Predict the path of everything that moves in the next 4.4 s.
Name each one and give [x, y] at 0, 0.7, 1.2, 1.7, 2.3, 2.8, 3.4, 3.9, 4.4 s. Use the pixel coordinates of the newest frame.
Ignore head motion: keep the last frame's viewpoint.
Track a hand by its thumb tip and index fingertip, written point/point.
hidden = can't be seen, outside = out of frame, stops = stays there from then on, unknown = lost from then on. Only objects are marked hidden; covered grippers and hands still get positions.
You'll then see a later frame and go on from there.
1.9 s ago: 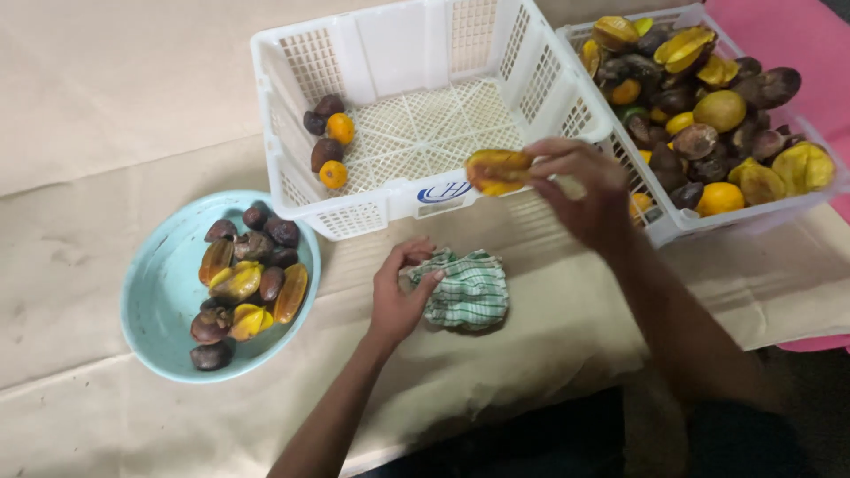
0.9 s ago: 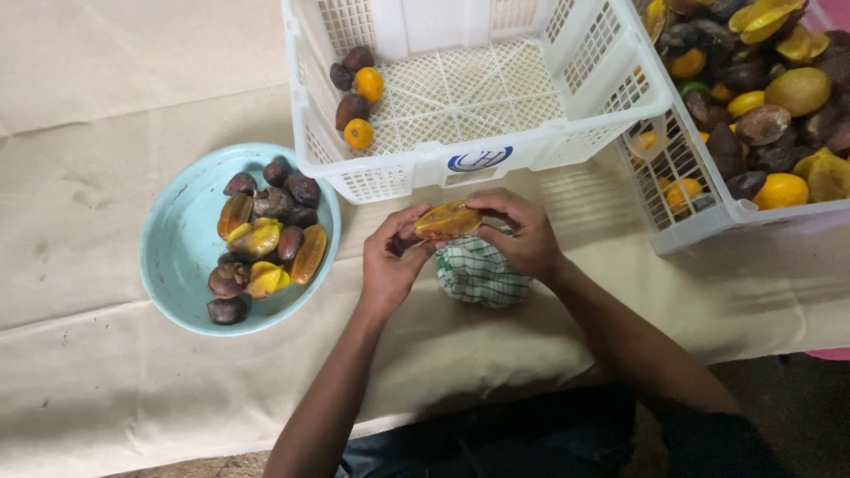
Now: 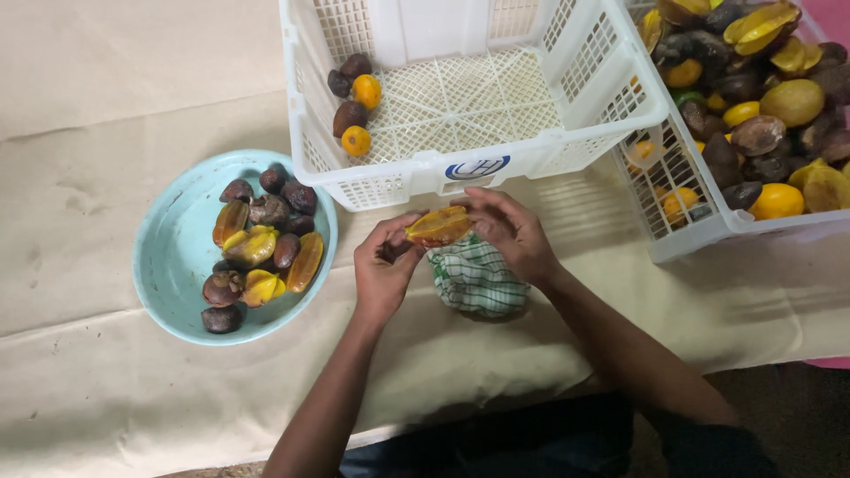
yellow starfruit with brown patches: [440, 227] [451, 228] [451, 229] [452, 237] [453, 241] [441, 234] [436, 217] [321, 238] [226, 223]
green and white checked cloth: [478, 278] [478, 278] [478, 278] [478, 278] [478, 278] [478, 278] [478, 278] [478, 278] [492, 261]
left hand: [433, 243]/[418, 215] [431, 252]/[424, 209] [441, 248]/[428, 219] [419, 233]/[432, 224] [445, 260]/[433, 222] [438, 254]/[417, 232] [450, 258]/[402, 193] [450, 272]/[445, 253] [454, 269]/[450, 245]
right hand: [476, 222]/[466, 186] [471, 233]/[470, 209] [470, 240]/[465, 223] [475, 225]/[472, 220] [474, 220]/[478, 240] [470, 240]/[459, 236] [465, 218]/[458, 211] [350, 237]/[343, 225] [237, 231]/[243, 203]

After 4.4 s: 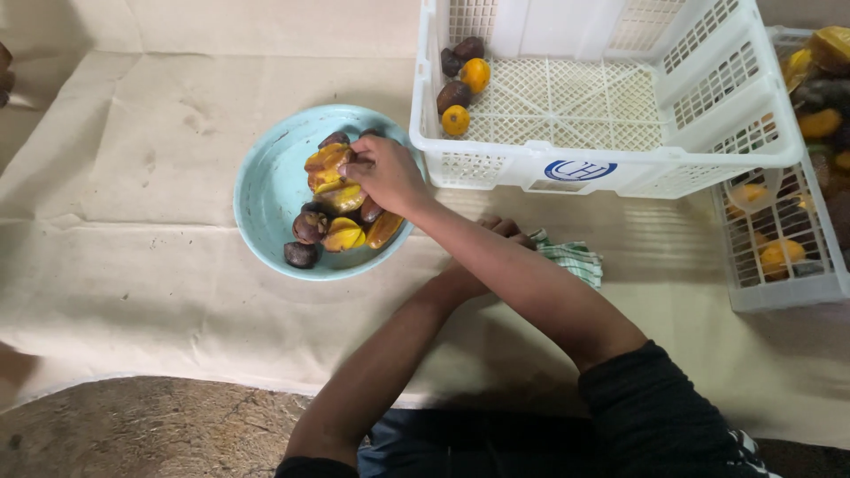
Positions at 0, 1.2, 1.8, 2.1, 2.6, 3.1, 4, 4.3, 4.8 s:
green and white checked cloth: [567, 264] [540, 273] [555, 276] [561, 276] [551, 275] [551, 275] [551, 275] [551, 275] [550, 268]
dark brown pointed snake fruit: [837, 168] [837, 168] [837, 168] [837, 168] [837, 168] outside [549, 221] [529, 205] [508, 197]
left hand: [527, 263]/[528, 239] [534, 266]/[527, 237] [538, 266]/[529, 240] [544, 266]/[533, 239] [543, 264]/[530, 238] [543, 263]/[530, 239] [542, 232]/[536, 221] [521, 213]/[519, 200] [492, 197]/[510, 186]
right hand: [340, 174]/[348, 150] [531, 263]/[539, 237] [559, 252]/[557, 233] [685, 218]/[679, 208] outside [831, 167]/outside [536, 231]/[553, 214] [553, 227]/[563, 203] [504, 274]/[517, 245]

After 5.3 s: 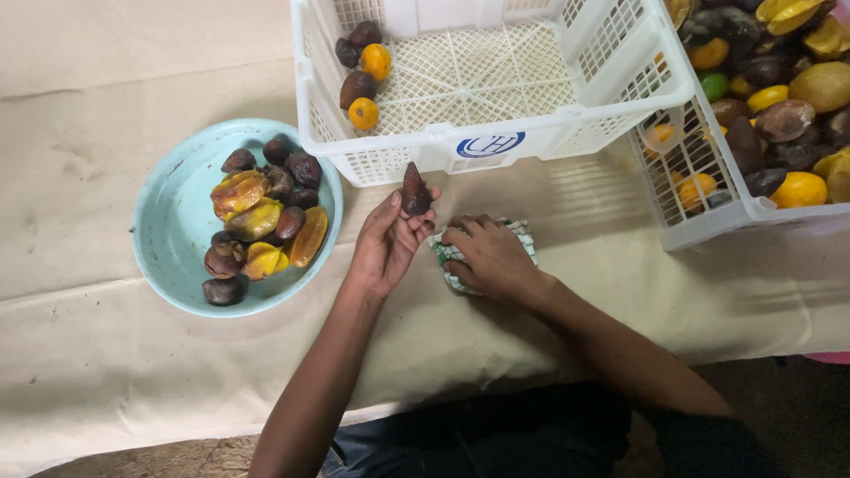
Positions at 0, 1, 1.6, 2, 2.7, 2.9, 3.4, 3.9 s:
green and white checked cloth: [483, 252] [484, 251] [479, 241] [483, 223] [487, 221] [483, 232] stops
dark brown pointed snake fruit: [414, 191] [401, 197] [402, 190] [435, 196] [449, 213] stops
left hand: [401, 195]/[420, 187] [384, 189]/[412, 189] [387, 189]/[404, 190] [421, 210]/[423, 203] [441, 222]/[442, 209] [440, 224]/[440, 213] [447, 230]/[436, 213] [453, 233]/[433, 209]
right hand: [448, 266]/[448, 242] [446, 262]/[438, 247] [456, 239]/[443, 230] [455, 231]/[446, 230] [478, 208]/[467, 196] [470, 226]/[456, 220] [468, 230]/[454, 224] [480, 223]/[468, 214]

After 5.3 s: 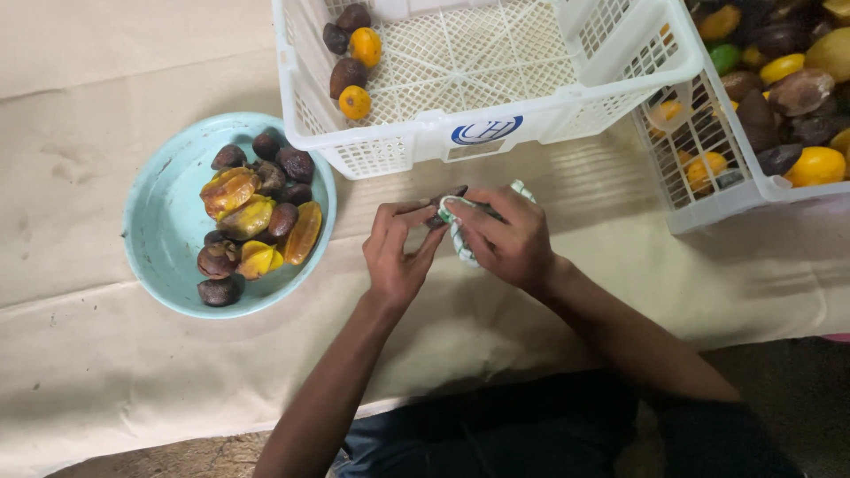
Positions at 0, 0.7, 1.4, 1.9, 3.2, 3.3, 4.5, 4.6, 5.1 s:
green and white checked cloth: [478, 223] [496, 219] [492, 243] [499, 232] [500, 216] [500, 219] [496, 224] [486, 226] [486, 226]
left hand: [445, 220]/[432, 209] [445, 225]/[450, 224] [439, 225]/[440, 229] [454, 223]/[440, 191] [448, 224]/[442, 202] [446, 222]/[439, 200] [451, 222]/[438, 210] stops
right hand: [461, 214]/[450, 208] [485, 191]/[475, 183] [466, 208]/[461, 195] [478, 196]/[477, 180] [487, 191]/[477, 181] [490, 191]/[481, 181] [485, 211]/[476, 200] [468, 225]/[458, 216] [466, 225]/[457, 217]

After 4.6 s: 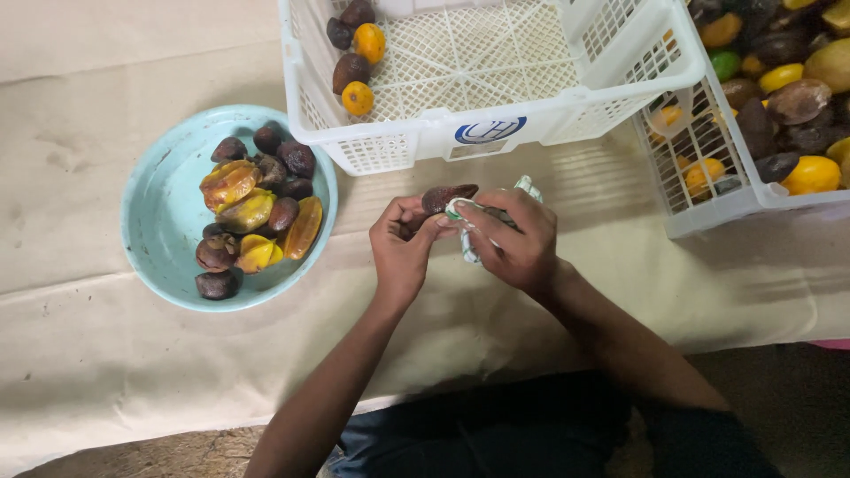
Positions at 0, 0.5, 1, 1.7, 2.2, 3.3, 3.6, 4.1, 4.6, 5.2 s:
green and white checked cloth: [487, 219] [487, 218] [498, 214] [495, 225] [487, 224] [494, 221] [486, 239] [486, 239] [497, 232] [501, 231]
dark brown pointed snake fruit: [445, 198] [445, 194] [439, 198] [450, 208] [446, 206] [440, 196] [435, 197] [456, 175] [402, 61] [378, 73]
left hand: [447, 216]/[434, 204] [442, 210]/[437, 201] [446, 214]/[431, 189] [462, 222]/[444, 191] [455, 219]/[437, 190] [428, 208]/[430, 191] [414, 208]/[415, 196] [431, 212]/[416, 182] [483, 249]/[478, 224] [484, 251]/[481, 226]
right hand: [468, 219]/[458, 209] [466, 218]/[457, 210] [487, 206]/[481, 193] [485, 212]/[477, 199] [473, 214]/[466, 202] [476, 194]/[470, 179] [471, 195]/[464, 165] [482, 169]/[476, 153] [408, 38]/[404, 55] [343, 52]/[336, 45]

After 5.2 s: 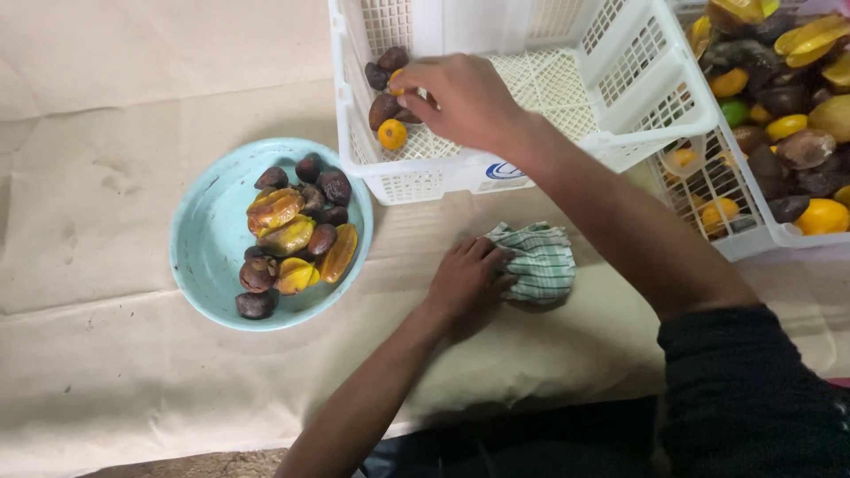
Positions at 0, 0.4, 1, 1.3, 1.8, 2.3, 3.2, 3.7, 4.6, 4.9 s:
mottled reddish-brown mangosteen: [806, 147] [806, 147] [806, 147] [806, 147] [806, 151] [661, 172] [458, 215] [453, 217] [459, 226] [482, 245]
left hand: [514, 279]/[511, 256] [504, 276]/[495, 255] [506, 273]/[494, 264] [507, 274]/[495, 264] [508, 273]/[496, 265] [505, 249]/[491, 243] [476, 235]/[444, 200] [482, 234]/[444, 193] [431, 211]/[479, 225] [458, 223]/[492, 242]
right hand: [401, 97]/[394, 91] [506, 242]/[500, 231] [531, 233]/[533, 228] [710, 146]/[709, 141] [824, 174]/[812, 137] [638, 185]/[677, 153] [506, 240]/[508, 217] [478, 273]/[485, 247] [500, 249]/[504, 211] [495, 260]/[491, 218]

